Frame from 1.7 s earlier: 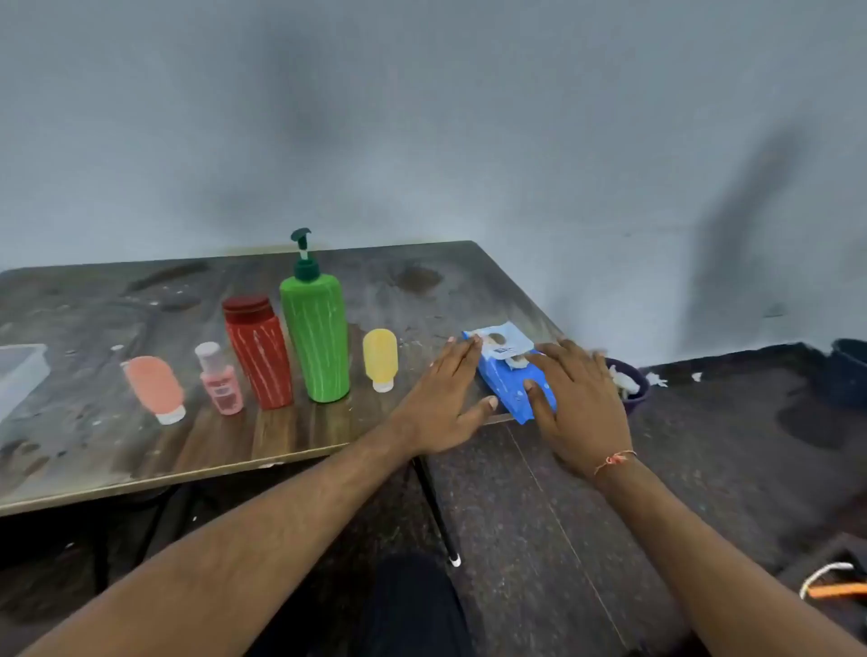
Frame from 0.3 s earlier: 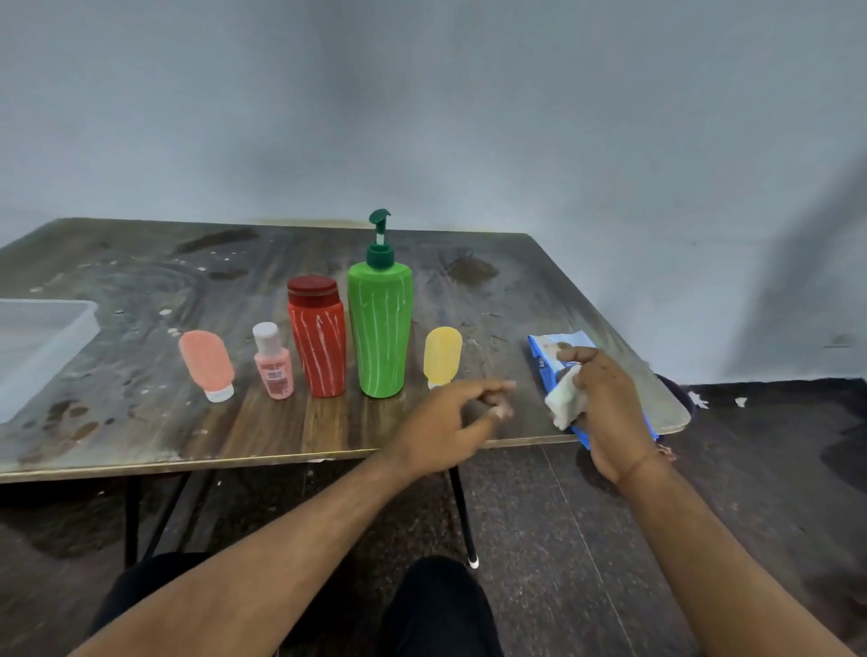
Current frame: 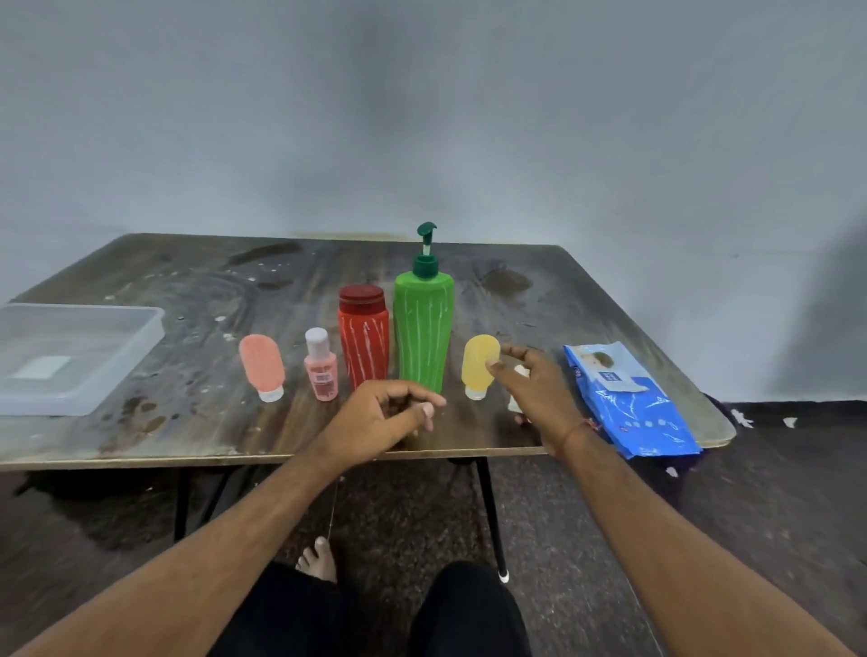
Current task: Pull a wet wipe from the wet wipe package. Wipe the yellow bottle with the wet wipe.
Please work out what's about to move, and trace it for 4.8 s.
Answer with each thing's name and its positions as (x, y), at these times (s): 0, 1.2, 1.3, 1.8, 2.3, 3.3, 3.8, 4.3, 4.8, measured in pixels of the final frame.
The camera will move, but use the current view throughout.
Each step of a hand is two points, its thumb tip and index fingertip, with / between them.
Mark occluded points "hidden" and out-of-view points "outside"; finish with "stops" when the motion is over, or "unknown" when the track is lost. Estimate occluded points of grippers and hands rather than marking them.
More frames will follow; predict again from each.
small yellow squeeze bottle: (480, 364) (447, 386) stops
white wet wipe: (519, 390) (495, 396) (496, 394) (475, 381) (452, 399) (469, 395) (449, 409) (438, 414) (461, 398)
left hand: (428, 409)/(441, 403) (434, 430)/(434, 422) (435, 425)/(433, 421) (434, 422)/(440, 427) (428, 417)/(437, 415) (423, 413)/(432, 424) (423, 411)/(432, 421) (423, 414)/(436, 411) (423, 416)/(431, 424)
right hand: (492, 358)/(496, 351) (499, 388)/(480, 356) (498, 393)/(489, 353) (474, 392)/(471, 372) (463, 414)/(457, 391) (475, 404)/(471, 388) (460, 419)/(452, 403) (448, 425)/(442, 406) (467, 409)/(462, 393)

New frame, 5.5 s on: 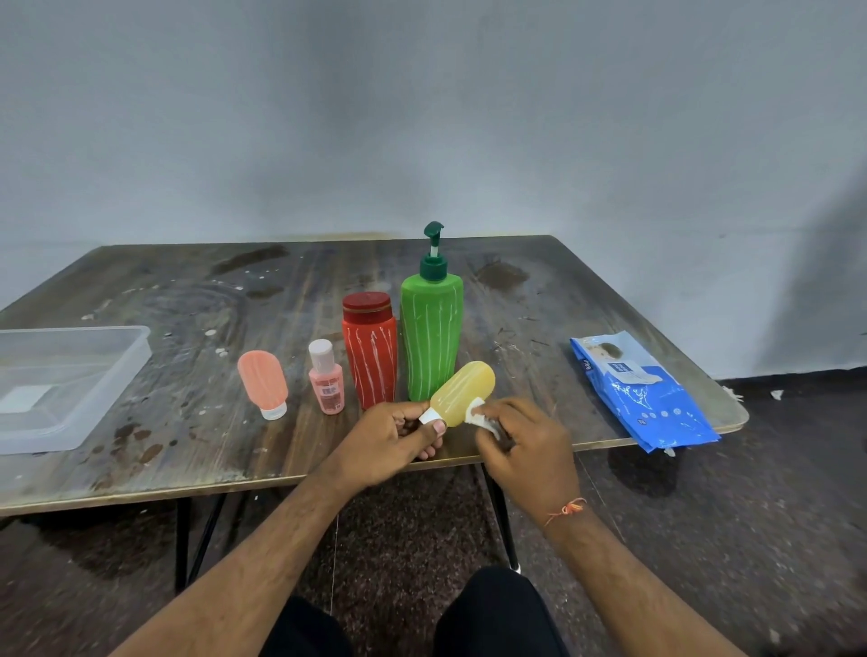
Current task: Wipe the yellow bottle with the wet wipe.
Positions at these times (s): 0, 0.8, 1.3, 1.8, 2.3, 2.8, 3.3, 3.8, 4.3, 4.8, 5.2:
white wet wipe: (480, 415) (465, 398) (460, 399) (465, 391) (463, 385) (467, 386) (475, 382) (483, 381) (493, 376) (497, 384) (454, 402)
left hand: (440, 425)/(451, 426) (443, 427)/(456, 423) (443, 427)/(460, 423) (447, 430)/(459, 412) (446, 432)/(458, 414) (447, 431)/(457, 413) (446, 430)/(461, 403) (444, 431)/(458, 408) stops
right hand: (486, 422)/(481, 409) (469, 407)/(465, 391) (466, 410)/(459, 393) (474, 409)/(463, 390) (473, 403)/(465, 384) (472, 404)/(465, 384) (486, 402)/(476, 381) (497, 400)/(484, 381) (502, 397)/(492, 377) (503, 403)/(494, 384) (469, 421)/(455, 402)

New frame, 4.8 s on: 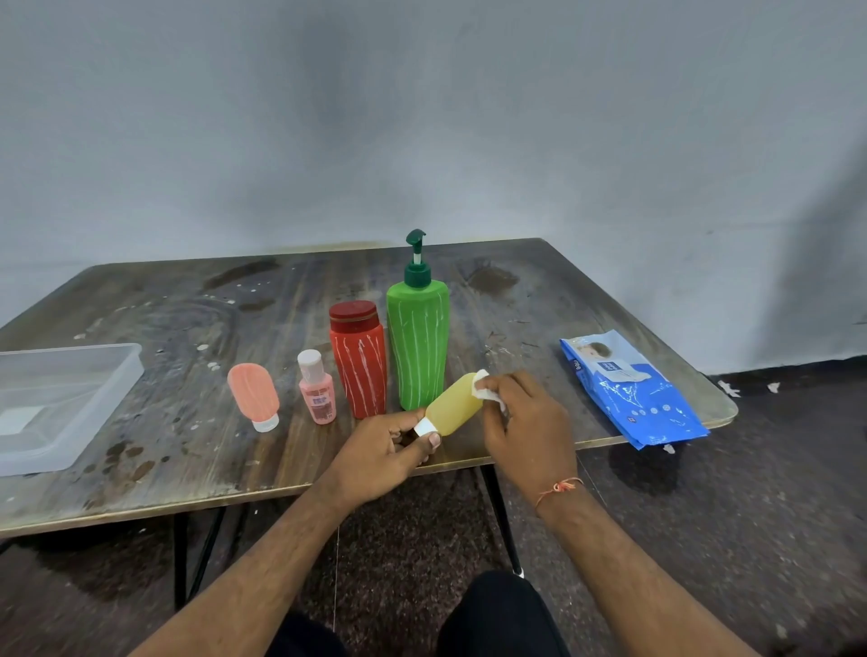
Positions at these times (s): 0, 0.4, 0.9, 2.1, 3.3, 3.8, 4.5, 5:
white wet wipe: (485, 387) (443, 407) (461, 382) (477, 401) (457, 405) (452, 427) (469, 427) (442, 436)
left hand: (434, 436)/(449, 414) (433, 435)/(450, 417) (433, 435)/(448, 421) (428, 433)/(440, 426) (431, 433)/(446, 418) (429, 421)/(443, 401) (449, 448)/(443, 419) (433, 446)/(440, 407)
right hand: (492, 406)/(482, 388) (458, 426)/(444, 407) (471, 401)/(460, 381) (483, 415)/(477, 398) (467, 421)/(455, 401) (463, 436)/(449, 418) (476, 439)/(471, 421) (453, 449)/(442, 428)

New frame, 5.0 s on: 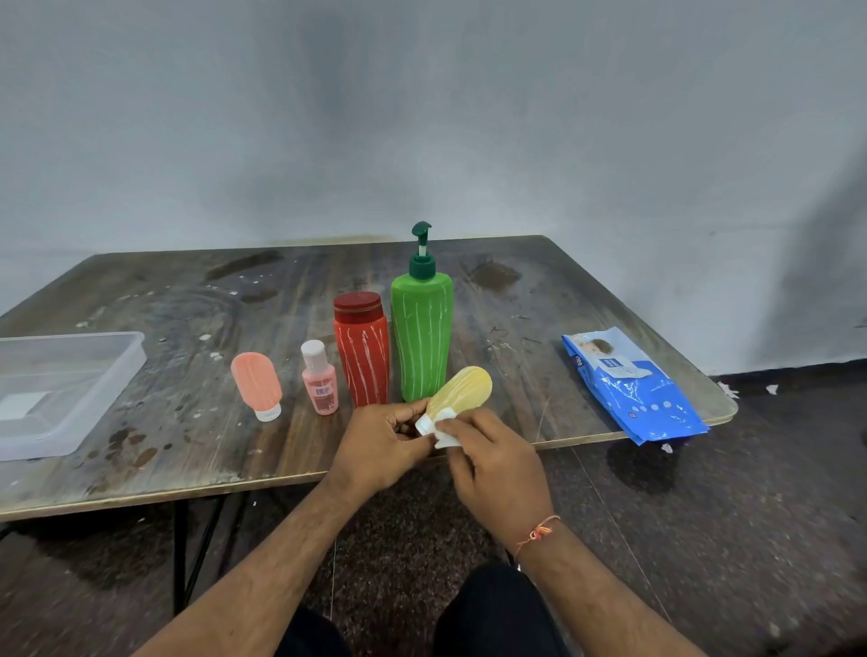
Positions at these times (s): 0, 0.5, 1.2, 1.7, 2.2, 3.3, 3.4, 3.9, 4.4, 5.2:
small yellow squeeze bottle: (459, 396) (458, 398) (466, 398) (456, 401) (448, 415) (457, 393) (456, 393) (456, 401) (447, 397) (446, 396)
white wet wipe: (444, 428) (470, 407) (440, 414) (449, 408) (452, 405) (463, 410) (453, 411) (490, 382) (475, 375) (486, 378)
right hand: (455, 441)/(444, 420) (475, 421)/(469, 401) (449, 433)/(443, 416) (460, 421)/(452, 406) (460, 412)/(453, 400) (469, 425)/(464, 406) (457, 426)/(450, 410) (496, 400)/(486, 382) (485, 389)/(474, 371) (495, 391)/(484, 368)

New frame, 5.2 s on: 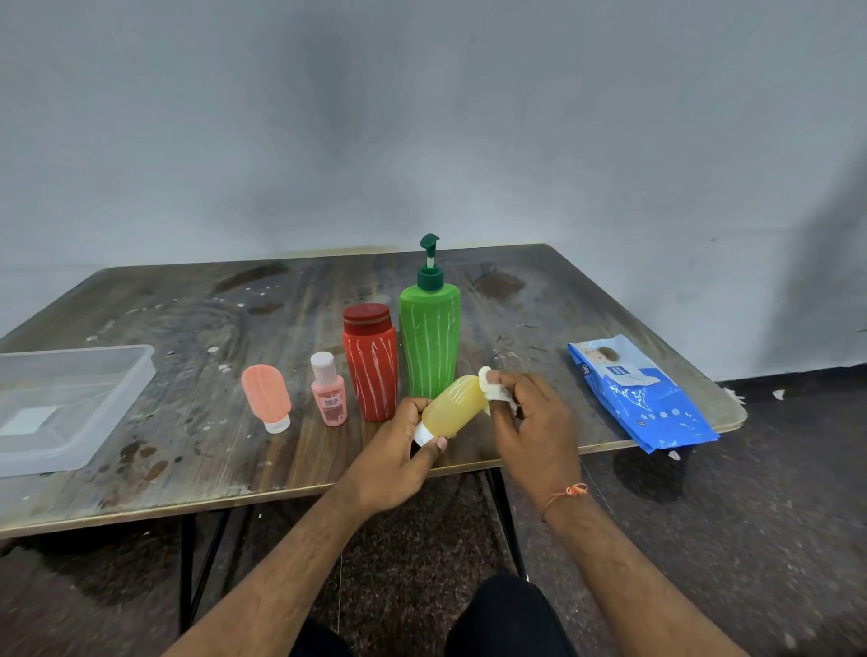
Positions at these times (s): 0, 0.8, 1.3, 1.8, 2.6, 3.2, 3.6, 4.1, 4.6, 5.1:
white wet wipe: (494, 387) (479, 389) (477, 389) (461, 405) (479, 383) (456, 408) (436, 410) (478, 384) (449, 417) (454, 411)
right hand: (503, 401)/(492, 378) (490, 406)/(481, 384) (489, 405)/(478, 388) (477, 417)/(463, 400) (490, 401)/(481, 381) (472, 423)/(457, 404) (450, 431)/(438, 411) (490, 399)/(479, 382) (464, 428)/(448, 412) (457, 423)/(452, 408)

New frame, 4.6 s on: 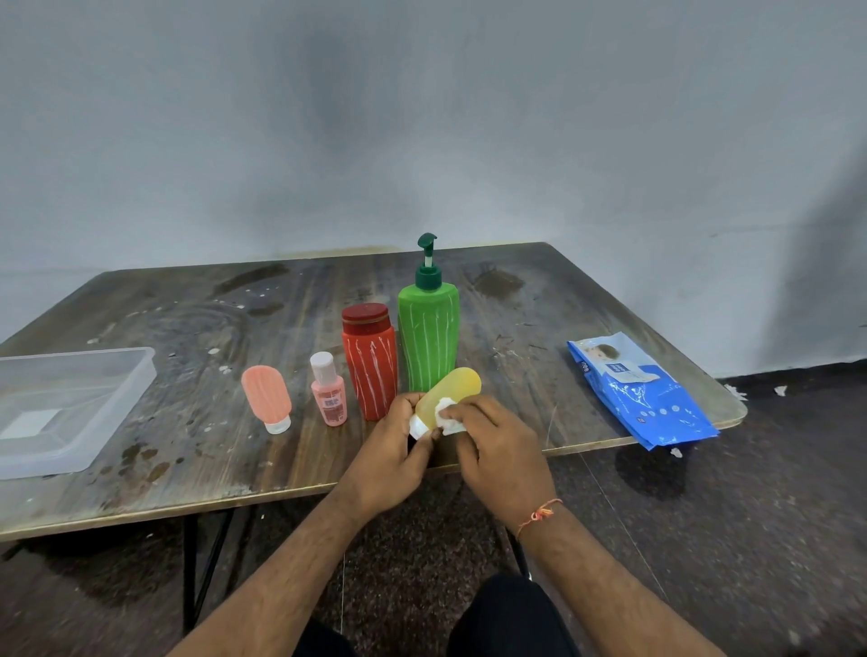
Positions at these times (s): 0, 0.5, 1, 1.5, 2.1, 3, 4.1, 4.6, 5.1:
small yellow squeeze bottle: (446, 397) (443, 395) (443, 396) (440, 391) (447, 397) (499, 389) (520, 364) stops
white wet wipe: (448, 416) (453, 410) (487, 380) (457, 419) (463, 420) (509, 432) (539, 398) (546, 400) (559, 393)
left hand: (432, 432)/(434, 405) (432, 428)/(429, 402) (438, 429)/(434, 403) (436, 422)/(436, 402) (433, 419)/(443, 389) (485, 414)/(484, 389) (520, 384)/(509, 373) (505, 401)/(492, 378) (402, 432)/(409, 447)
right hand: (463, 427)/(448, 411) (456, 422)/(451, 407) (485, 385)/(484, 367) (454, 421)/(459, 408) (460, 406)/(462, 392) (501, 417)/(498, 407) (529, 377)/(532, 368) (533, 383)/(540, 355) (552, 378)/(551, 353)

